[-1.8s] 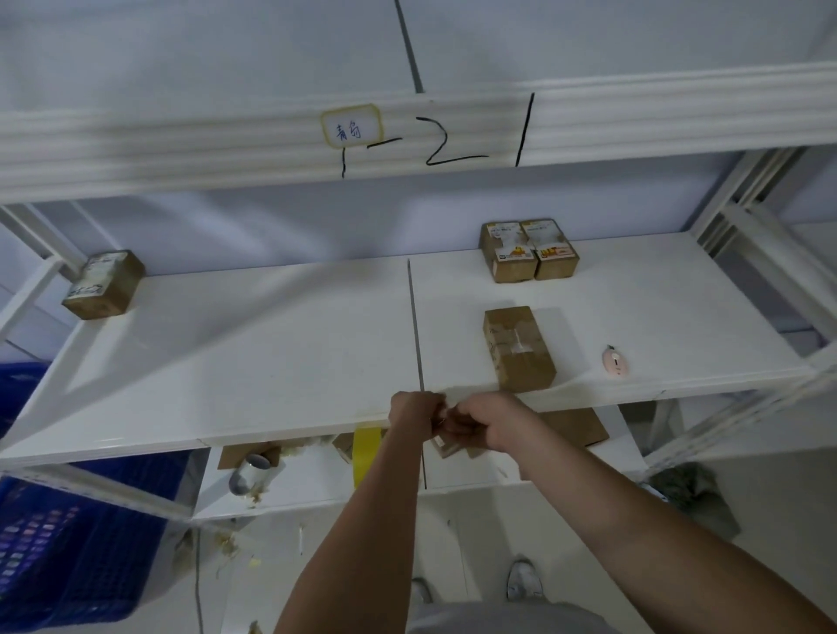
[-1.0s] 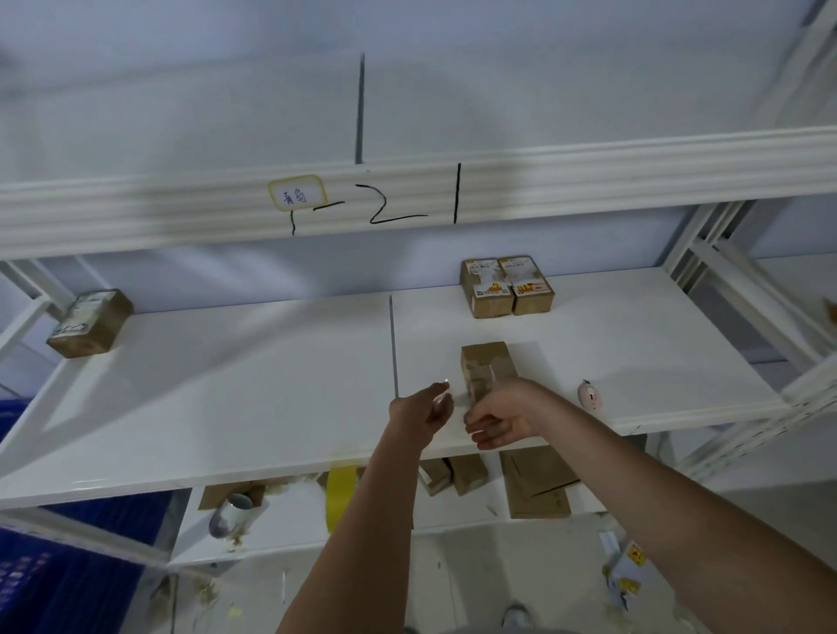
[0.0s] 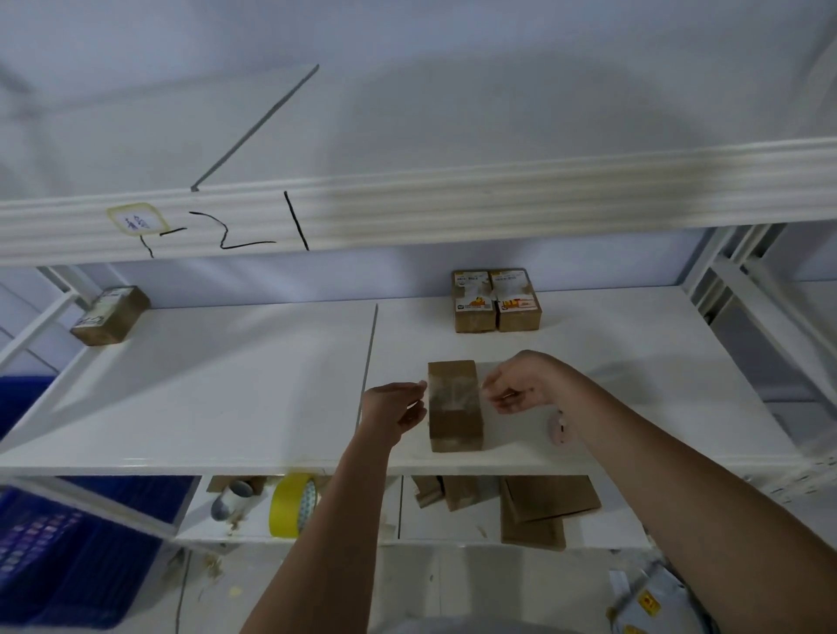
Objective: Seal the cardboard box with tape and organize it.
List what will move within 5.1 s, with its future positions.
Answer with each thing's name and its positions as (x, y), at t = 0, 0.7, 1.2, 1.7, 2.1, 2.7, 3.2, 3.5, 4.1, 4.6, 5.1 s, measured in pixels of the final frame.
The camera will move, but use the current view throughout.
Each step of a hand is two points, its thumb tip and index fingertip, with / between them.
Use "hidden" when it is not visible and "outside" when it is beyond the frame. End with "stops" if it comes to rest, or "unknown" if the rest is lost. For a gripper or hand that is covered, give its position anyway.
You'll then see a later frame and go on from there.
left hand: (428, 389)/(423, 392) (425, 394)/(420, 401) (425, 399)/(413, 404) (428, 404)/(416, 414) (435, 407)/(424, 417) (426, 401)/(418, 408) (414, 394)/(417, 398) (422, 398)/(421, 397) (431, 393)/(424, 394) (428, 395)/(422, 394) (440, 389)/(423, 391)
right hand: (488, 398)/(483, 391) (486, 393)/(490, 392) (485, 398)/(496, 393) (488, 401)/(497, 397) (486, 402)/(492, 397) (477, 401)/(494, 398) (490, 388)/(489, 396) (482, 394)/(481, 394) (476, 389)/(482, 382) (477, 389)/(483, 385) (482, 382)/(482, 384)

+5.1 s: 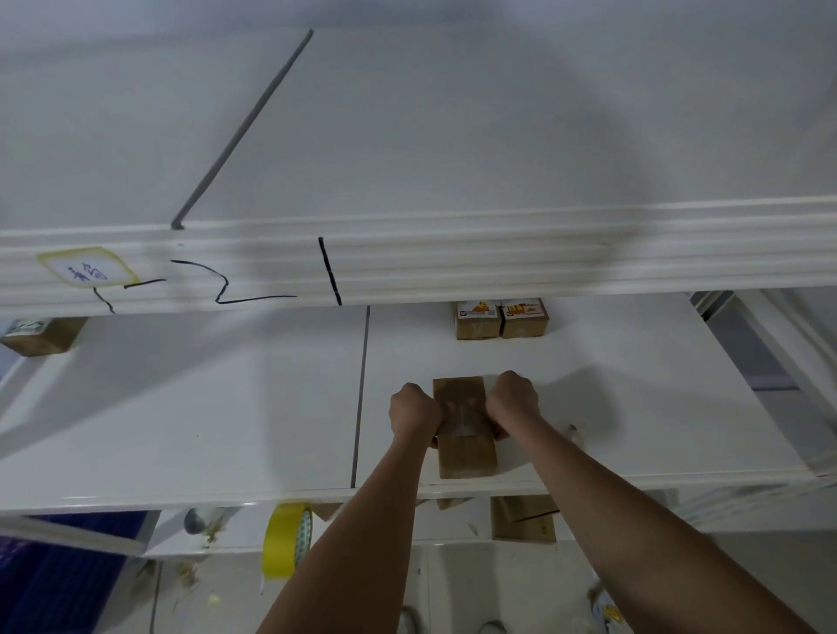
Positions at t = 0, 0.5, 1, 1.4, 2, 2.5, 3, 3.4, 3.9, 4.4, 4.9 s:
left hand: (446, 406)/(428, 409) (442, 407)/(429, 419) (446, 433)/(441, 433) (444, 432)/(443, 439) (450, 427)/(432, 428) (445, 403)/(437, 425) (444, 393)/(431, 406) (452, 431)/(435, 431) (446, 446)/(444, 439) (449, 448)/(434, 428) (270, 511)/(266, 508)
right hand: (492, 398)/(492, 401) (484, 402)/(492, 403) (490, 431)/(489, 431) (487, 425)/(492, 424) (477, 419)/(492, 417) (470, 394)/(491, 420) (469, 392)/(490, 410) (471, 428)/(487, 429) (475, 445)/(475, 432) (487, 447)/(489, 436) (381, 458)/(373, 461)

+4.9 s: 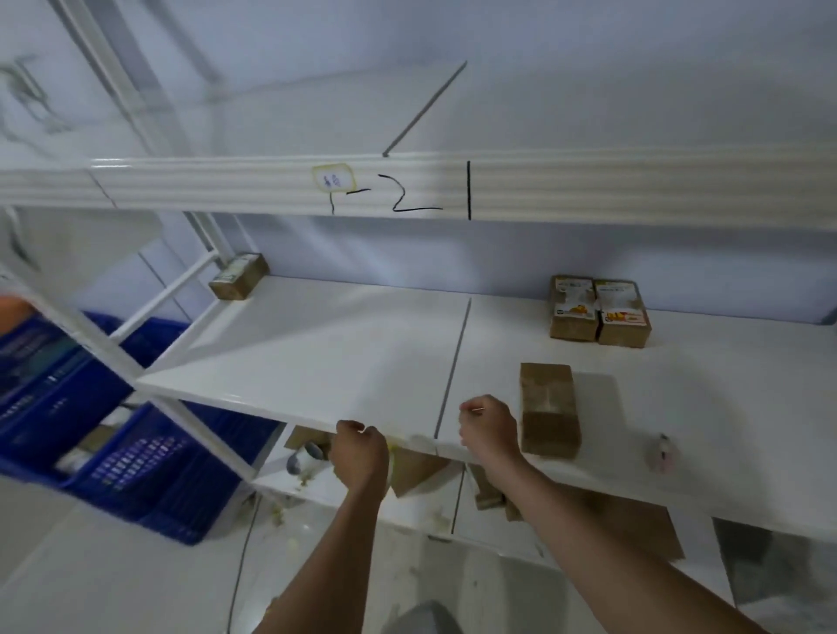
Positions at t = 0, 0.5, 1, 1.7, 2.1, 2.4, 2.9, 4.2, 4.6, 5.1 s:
yellow tape roll: (388, 463) (370, 470) (359, 471) (348, 441) (408, 423) (461, 402) (506, 391) (469, 401) (467, 409) (468, 409)
left hand: (369, 432)/(366, 430) (375, 455)/(369, 458) (368, 450)/(364, 453) (359, 406)/(362, 415) (419, 395)/(420, 398) (469, 380)/(468, 378) (521, 365)/(515, 364) (515, 384)/(482, 382) (513, 393)/(481, 386) (515, 396)/(479, 385)
right hand: (465, 408)/(458, 409) (401, 451)/(402, 454) (369, 428)/(386, 442) (373, 412)/(379, 416) (447, 404)/(450, 401) (505, 387)/(508, 387) (550, 373)/(559, 376) (580, 382)/(586, 388) (579, 396)/(584, 401) (581, 403)/(583, 404)

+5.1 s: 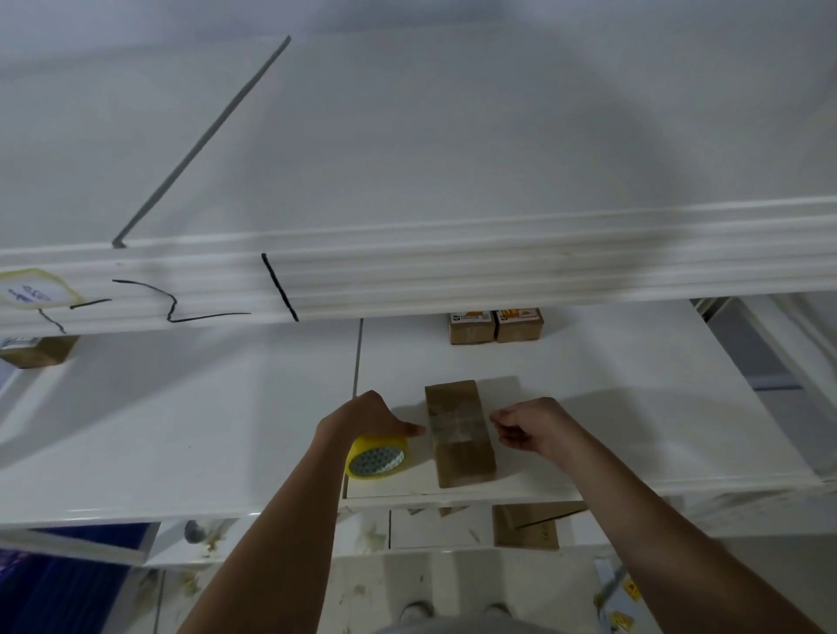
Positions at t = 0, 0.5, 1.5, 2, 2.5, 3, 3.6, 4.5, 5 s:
yellow tape roll: (377, 455) (382, 454) (386, 456) (387, 456) (386, 451) (380, 450) (369, 449) (383, 435) (398, 436)
left hand: (424, 429)/(385, 419) (430, 430)/(390, 416) (437, 432)/(401, 415) (436, 434)/(397, 413) (411, 416)/(384, 424) (412, 430)/(390, 416) (404, 435)/(376, 409) (419, 427)/(389, 404) (434, 426)/(402, 406)
right hand: (492, 421)/(493, 421) (490, 422)/(494, 425) (479, 410)/(484, 424) (438, 434)/(463, 429) (436, 431)/(459, 431) (428, 433)/(462, 428) (419, 428)/(460, 424) (447, 418)/(461, 437) (460, 423)/(472, 433)

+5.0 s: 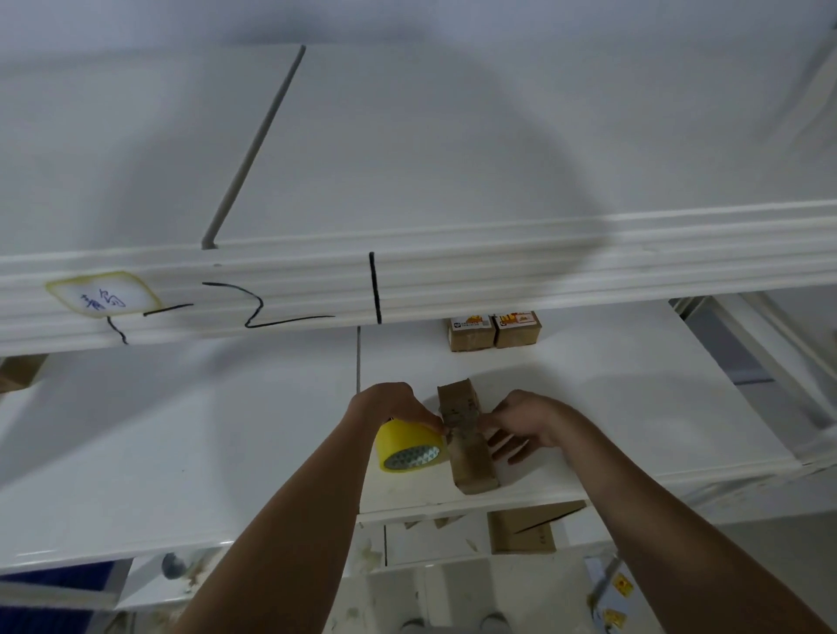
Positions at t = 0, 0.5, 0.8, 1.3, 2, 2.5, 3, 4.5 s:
brown cardboard box: (467, 437) (479, 438) (477, 437) (477, 437) (475, 438) (475, 439) (482, 432) (487, 422)
yellow tape roll: (409, 446) (426, 444) (425, 446) (424, 447) (418, 455) (421, 454) (429, 443) (407, 457)
left hand: (448, 434)/(410, 415) (460, 427)/(423, 406) (454, 415)/(427, 430) (440, 414)/(421, 429) (450, 432)/(422, 432) (449, 431)/(423, 428) (442, 422)/(420, 428) (445, 423)/(416, 434)
right hand: (474, 429)/(485, 438) (461, 427)/(482, 429) (466, 435)/(481, 439) (470, 436)/(482, 438) (466, 427)/(486, 410) (454, 434)/(468, 417) (465, 427)/(487, 404) (495, 422)/(491, 413)

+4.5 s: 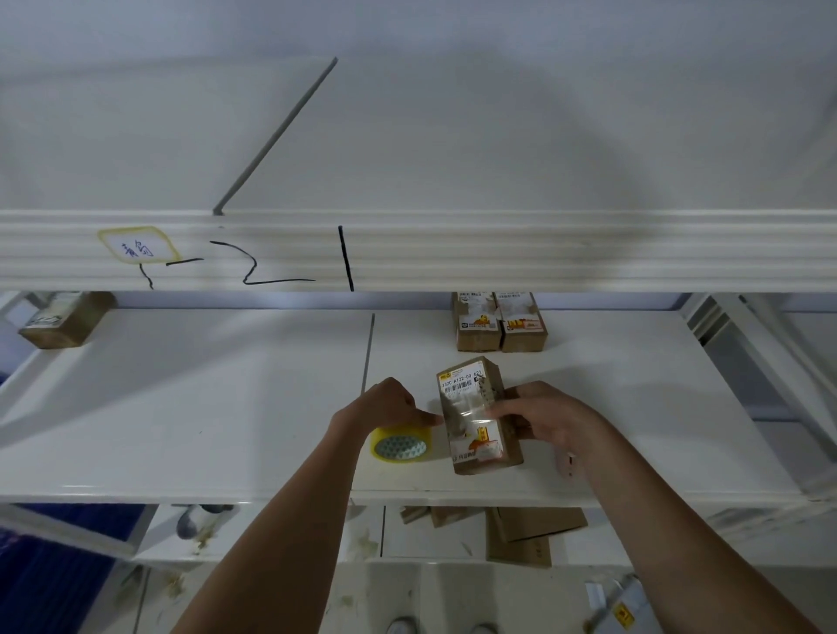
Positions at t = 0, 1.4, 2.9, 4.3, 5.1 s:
brown cardboard box: (477, 416) (483, 417) (489, 408) (482, 394) (471, 393)
yellow tape roll: (400, 442) (424, 439) (416, 430) (410, 420) (415, 416)
left hand: (439, 414)/(411, 422) (451, 406)/(432, 415) (449, 405)/(422, 409) (446, 396)/(414, 404) (441, 393)/(415, 401)
right hand: (484, 416)/(482, 408) (454, 412)/(469, 410) (474, 409)/(486, 403) (470, 396)/(468, 388) (453, 394)/(462, 385)

